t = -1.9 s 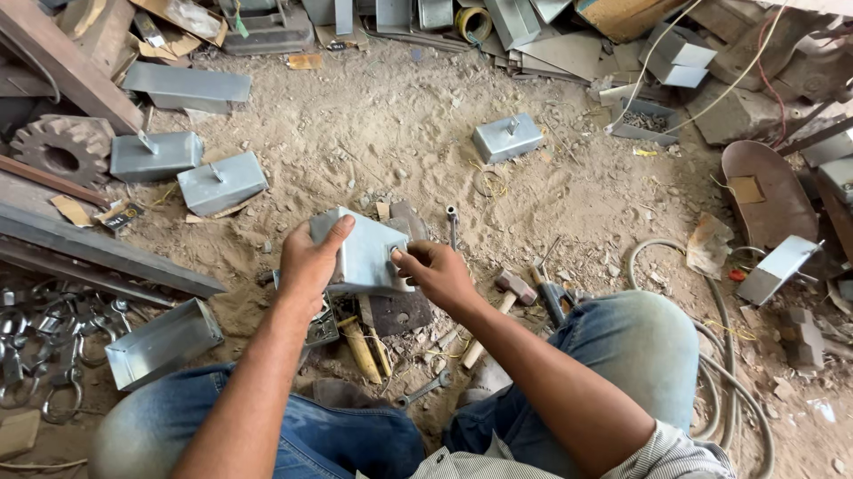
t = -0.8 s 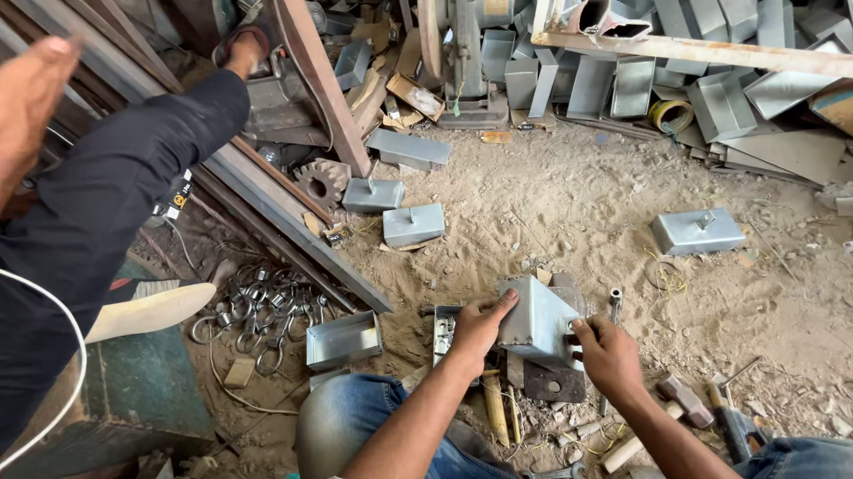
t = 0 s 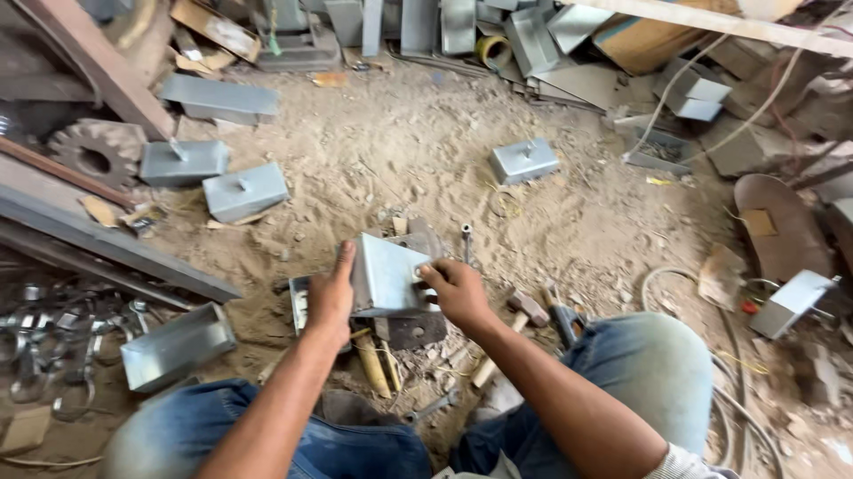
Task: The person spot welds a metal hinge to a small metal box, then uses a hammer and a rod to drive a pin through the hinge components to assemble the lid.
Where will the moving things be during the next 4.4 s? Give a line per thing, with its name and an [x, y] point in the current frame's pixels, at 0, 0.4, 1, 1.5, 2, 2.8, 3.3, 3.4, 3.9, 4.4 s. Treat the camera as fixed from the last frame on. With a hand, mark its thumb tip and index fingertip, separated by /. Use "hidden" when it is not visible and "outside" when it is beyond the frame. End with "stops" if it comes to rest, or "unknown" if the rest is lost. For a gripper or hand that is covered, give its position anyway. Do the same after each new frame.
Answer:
yellow and black welding electrode holder: [561, 317] [561, 317] [561, 317] [565, 325] [565, 322] [573, 259] [535, 281] [533, 278] [538, 273] [536, 269]
left hand: [361, 248]/[371, 280] [356, 253]/[367, 276] [334, 240]/[346, 260] [340, 246]/[355, 272] [345, 244]/[364, 274] [344, 237]/[363, 260] [342, 235]/[360, 256] [343, 234]/[359, 254] [370, 241]/[375, 256] [367, 239]/[378, 256]
right hand: [432, 271]/[429, 279] [445, 267]/[451, 256] [483, 367]/[482, 354] [565, 338]/[581, 335] [560, 339]/[583, 325] [579, 269]/[572, 267] [511, 308]/[531, 287] [509, 306]/[529, 287] [512, 298]/[530, 284] [509, 296]/[528, 280]

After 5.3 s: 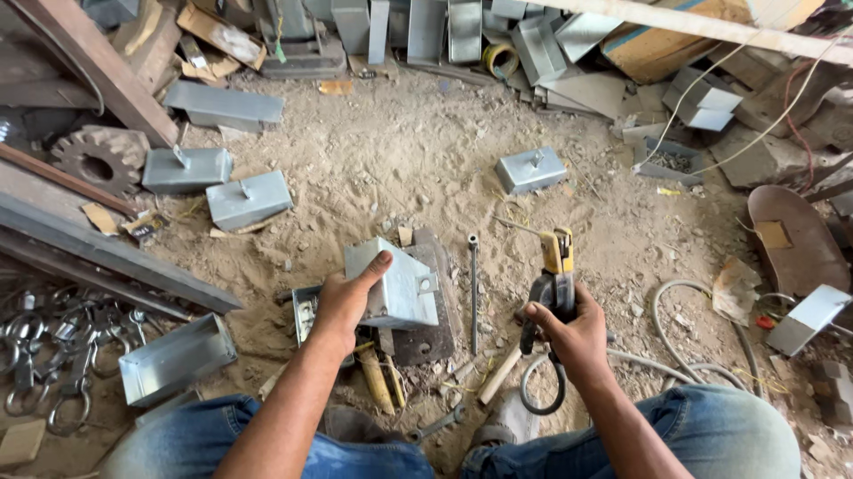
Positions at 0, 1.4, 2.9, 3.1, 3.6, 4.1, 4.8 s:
yellow and black welding electrode holder: [556, 282] [533, 312] [576, 347] stops
left hand: [383, 260]/[378, 276] [384, 269]/[379, 277] [388, 268]/[384, 278] [387, 269]/[385, 274] [389, 268]/[386, 277] [397, 265]/[391, 277] [403, 266]/[397, 278]
right hand: [524, 306]/[543, 293] [517, 335]/[547, 333] [436, 382]/[475, 277] [369, 457]/[420, 346] [438, 469]/[509, 372] [458, 301]/[465, 299] [434, 283]/[444, 309]

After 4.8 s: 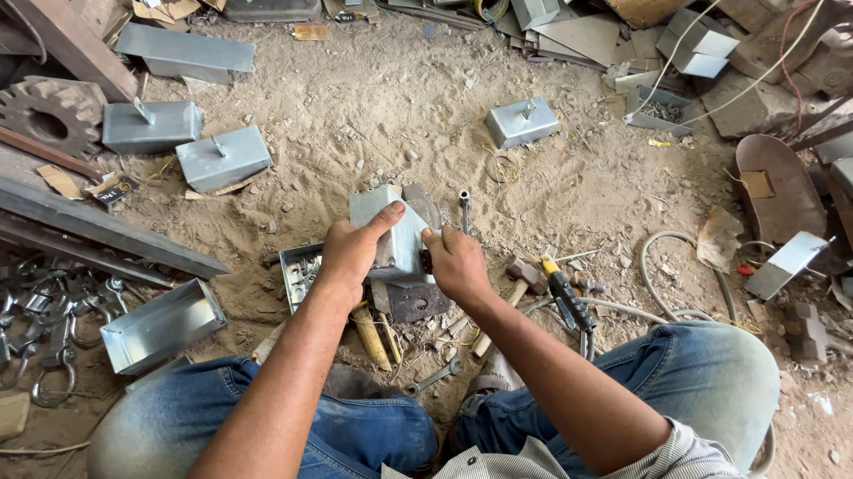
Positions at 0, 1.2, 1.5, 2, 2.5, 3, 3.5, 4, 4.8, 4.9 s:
T-shaped steel socket wrench rod: [465, 224] [465, 224] [465, 224] [465, 224] [465, 224] [461, 201] [469, 200] [496, 241] [502, 264] [504, 265]
left hand: [397, 213]/[389, 228] [391, 211]/[380, 230] [365, 199]/[373, 219] [359, 197]/[361, 214] [366, 197]/[367, 220] [370, 201]/[377, 246] [376, 204]/[366, 250] [375, 196]/[367, 236] [371, 193]/[359, 234] [371, 193]/[359, 234]
right hand: [428, 232]/[438, 258] [433, 229]/[432, 255] [487, 222]/[480, 245] [474, 325]/[478, 321] [480, 267]/[484, 273] [462, 258]/[476, 248] [472, 230]/[479, 233] [508, 310]/[495, 297] [507, 317]/[502, 298] [506, 317]/[501, 300]

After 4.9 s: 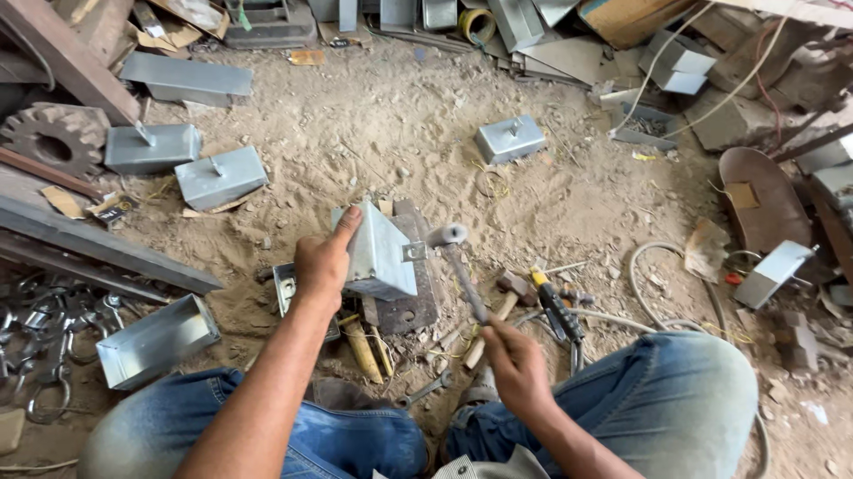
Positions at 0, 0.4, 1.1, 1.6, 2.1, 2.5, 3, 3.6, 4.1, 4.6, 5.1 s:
galvanized metal box with hinge tab: [375, 253] [367, 253] [371, 255] [367, 250] [372, 257] [370, 254] [367, 259] [364, 253] [365, 253] [358, 251] [363, 261]
left hand: [351, 215]/[340, 254] [348, 214]/[337, 254] [341, 218]/[337, 253] [347, 219]/[342, 253] [342, 216]/[338, 255] [346, 218]/[339, 259] [340, 216]/[331, 258] [337, 217]/[334, 258] [337, 218]/[330, 259] [330, 217]/[330, 251] [337, 218]/[334, 260]
right hand: [486, 332]/[481, 316] [474, 338]/[466, 329] [467, 331]/[474, 319] [432, 369]/[432, 354] [420, 389]/[415, 370] [423, 388]/[420, 369] [418, 394]/[414, 373] [417, 393]/[413, 373] [418, 395]/[412, 374] [418, 391]/[412, 378] [421, 397]/[417, 379]

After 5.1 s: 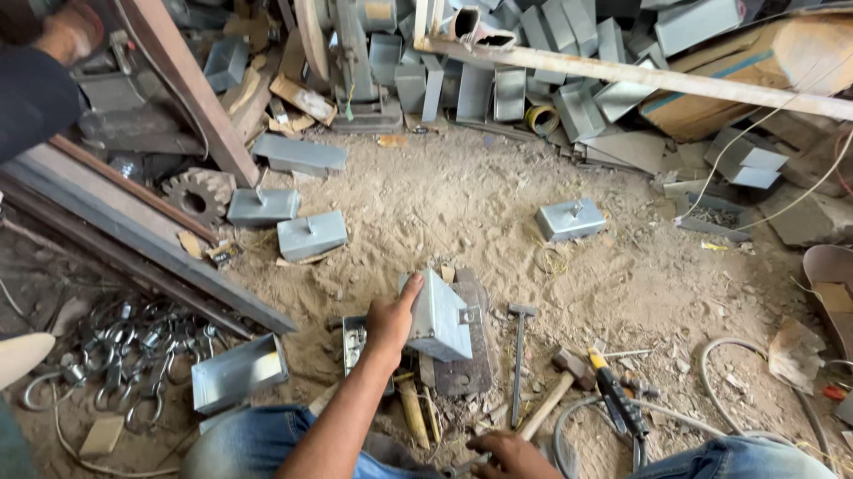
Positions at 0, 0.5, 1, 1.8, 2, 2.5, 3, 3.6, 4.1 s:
right hand: [476, 465]/[472, 444] [594, 347]/[617, 301] [518, 407]/[507, 372] [515, 445]/[504, 417] [515, 444]/[502, 417] [505, 403]/[514, 340] [513, 445]/[496, 408] [516, 443]/[499, 410] [501, 398]/[500, 352]

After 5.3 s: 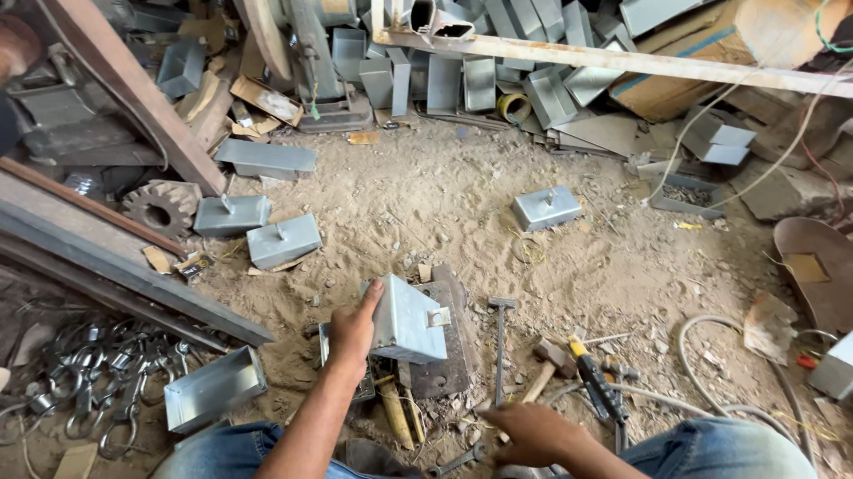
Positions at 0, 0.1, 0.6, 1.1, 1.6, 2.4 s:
left hand: [375, 289]/[376, 322] [375, 289]/[379, 320] [376, 290]/[382, 321] [377, 290]/[383, 321] [383, 288]/[383, 321] [382, 290]/[384, 307]
right hand: [483, 461]/[474, 408] [492, 476]/[474, 427] [491, 464]/[477, 421] [491, 463]/[477, 421] [494, 463]/[481, 418] [497, 472]/[485, 428]

